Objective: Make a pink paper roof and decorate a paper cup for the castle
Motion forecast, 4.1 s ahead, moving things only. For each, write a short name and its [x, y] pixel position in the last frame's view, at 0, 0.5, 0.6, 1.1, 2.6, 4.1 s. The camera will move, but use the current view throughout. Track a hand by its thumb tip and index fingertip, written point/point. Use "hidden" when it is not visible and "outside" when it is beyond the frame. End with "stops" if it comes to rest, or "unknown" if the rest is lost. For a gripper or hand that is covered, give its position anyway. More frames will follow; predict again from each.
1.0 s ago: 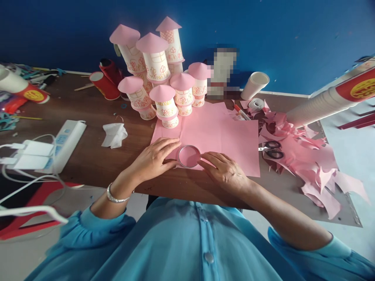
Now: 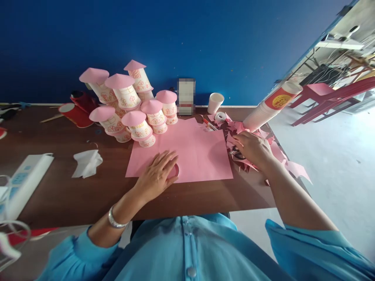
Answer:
right hand: [236, 142]/[233, 141] [221, 135]/[219, 128] [220, 137]/[216, 129] [217, 130]/[218, 131] [206, 125]/[199, 137] [202, 149]/[200, 138]

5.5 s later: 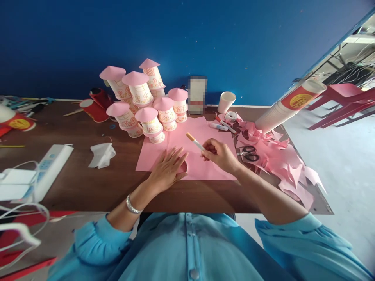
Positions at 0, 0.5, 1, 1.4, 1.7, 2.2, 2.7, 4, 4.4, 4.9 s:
white marker pen: [199, 146] [197, 152] [190, 153] [186, 151] [185, 150] [232, 126] [210, 144] [164, 149] [163, 151] [179, 145]
orange marker cap: [190, 137] [189, 144] [171, 151] [168, 154] [168, 154] [145, 153] hidden [151, 155] stops
left hand: [186, 172]/[187, 154] [188, 179]/[184, 151] [175, 155]/[175, 149] [172, 158]/[172, 155] [171, 157]/[171, 157] [149, 154]/[151, 151] [153, 158]/[156, 147] [197, 198]/[191, 164] stops
right hand: [200, 151]/[204, 150] [197, 158]/[203, 156] [189, 154]/[192, 151] [191, 148]/[188, 148] [191, 147]/[188, 148] [239, 123]/[234, 128] [215, 144]/[213, 144] [159, 149]/[168, 149] [158, 152]/[165, 151] [176, 142]/[182, 143]

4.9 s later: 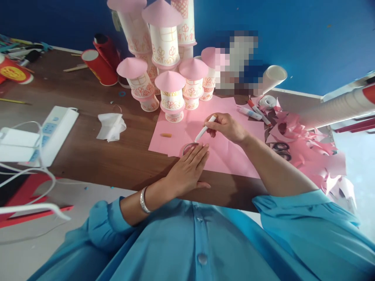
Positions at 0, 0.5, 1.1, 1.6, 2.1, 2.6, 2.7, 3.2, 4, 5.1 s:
white marker pen: [204, 129] [221, 137] [226, 156] [226, 181] [212, 164] [212, 165] [213, 165] [212, 165] [177, 174] [196, 181]
left hand: [209, 187]/[211, 152] [209, 186]/[211, 151] [210, 188]/[212, 151] [210, 186]/[210, 151] [209, 181]/[209, 151] [199, 167]/[212, 149] [200, 166]/[213, 150] [188, 157]/[203, 146] [188, 160]/[199, 147] [191, 159]/[200, 148]
right hand: [202, 125]/[205, 126] [224, 134]/[220, 136] [226, 157]/[222, 156] [227, 184]/[223, 180] [214, 176]/[207, 173] [214, 177]/[206, 174] [214, 177]/[206, 175] [214, 175]/[206, 174] [170, 189]/[175, 185] [198, 192]/[197, 193]

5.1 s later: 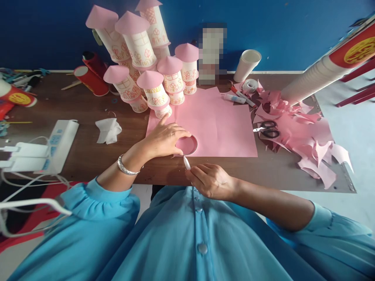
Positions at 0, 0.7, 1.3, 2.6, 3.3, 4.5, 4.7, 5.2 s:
white marker pen: [187, 165] [208, 155] [208, 139] [196, 136] [197, 134] [210, 138] [210, 138] [213, 137]
left hand: [183, 149]/[191, 138] [183, 148]/[190, 138] [181, 150]/[190, 137] [187, 168]/[193, 154] [180, 170]/[185, 166] [180, 153]/[189, 135] stops
right hand: [190, 175]/[190, 177] [213, 154]/[204, 156] [205, 151]/[200, 143] [193, 150]/[190, 141] [192, 152]/[192, 141] [210, 148]/[200, 144] [212, 148]/[200, 143] [214, 147]/[204, 141]

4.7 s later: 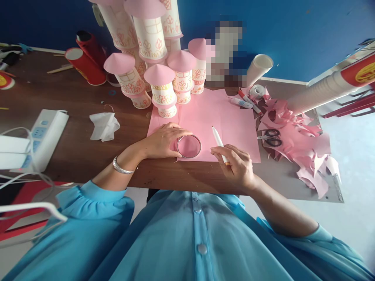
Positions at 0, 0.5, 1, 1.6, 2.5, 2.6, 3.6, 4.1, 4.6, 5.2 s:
white marker pen: [220, 144] [223, 143] [229, 145] [240, 140] [217, 121] [211, 119] [179, 125] [192, 119] [204, 123] [212, 131]
left hand: [181, 154]/[193, 135] [182, 156]/[193, 136] [183, 156]/[194, 137] [186, 156]/[198, 141] [202, 186]/[205, 147] [202, 185]/[205, 148] [204, 184]/[205, 150] [202, 183]/[204, 149] [200, 180]/[203, 148] [200, 175]/[206, 148]
right hand: [220, 155]/[210, 150] [222, 153]/[214, 147] [226, 151]/[221, 142] [237, 143]/[233, 134] [217, 120]/[216, 122] [211, 115]/[211, 120] [175, 122]/[179, 124] [188, 116]/[193, 120] [203, 119]/[205, 125] [213, 129]/[212, 133]

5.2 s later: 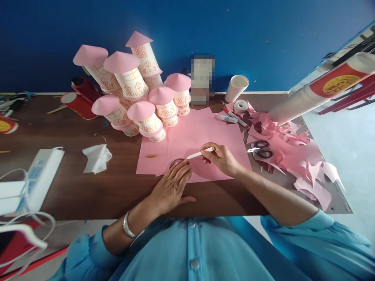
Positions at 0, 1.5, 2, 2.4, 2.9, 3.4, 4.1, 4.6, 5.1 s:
white marker pen: [200, 153] [209, 167] [199, 165] [199, 169] [199, 169] [198, 170] [167, 191] [172, 194] [182, 198]
left hand: [194, 198]/[196, 170] [196, 198]/[197, 173] [194, 192]/[198, 173] [188, 185]/[196, 173] [180, 179]/[187, 161] [177, 180]/[186, 164] stops
right hand: [200, 152]/[201, 154] [211, 181]/[202, 179] [198, 174]/[193, 174] [200, 178]/[192, 177] [200, 178]/[194, 180] [201, 181]/[191, 178] [159, 209]/[164, 204] [168, 209]/[172, 206] [180, 213]/[183, 212]

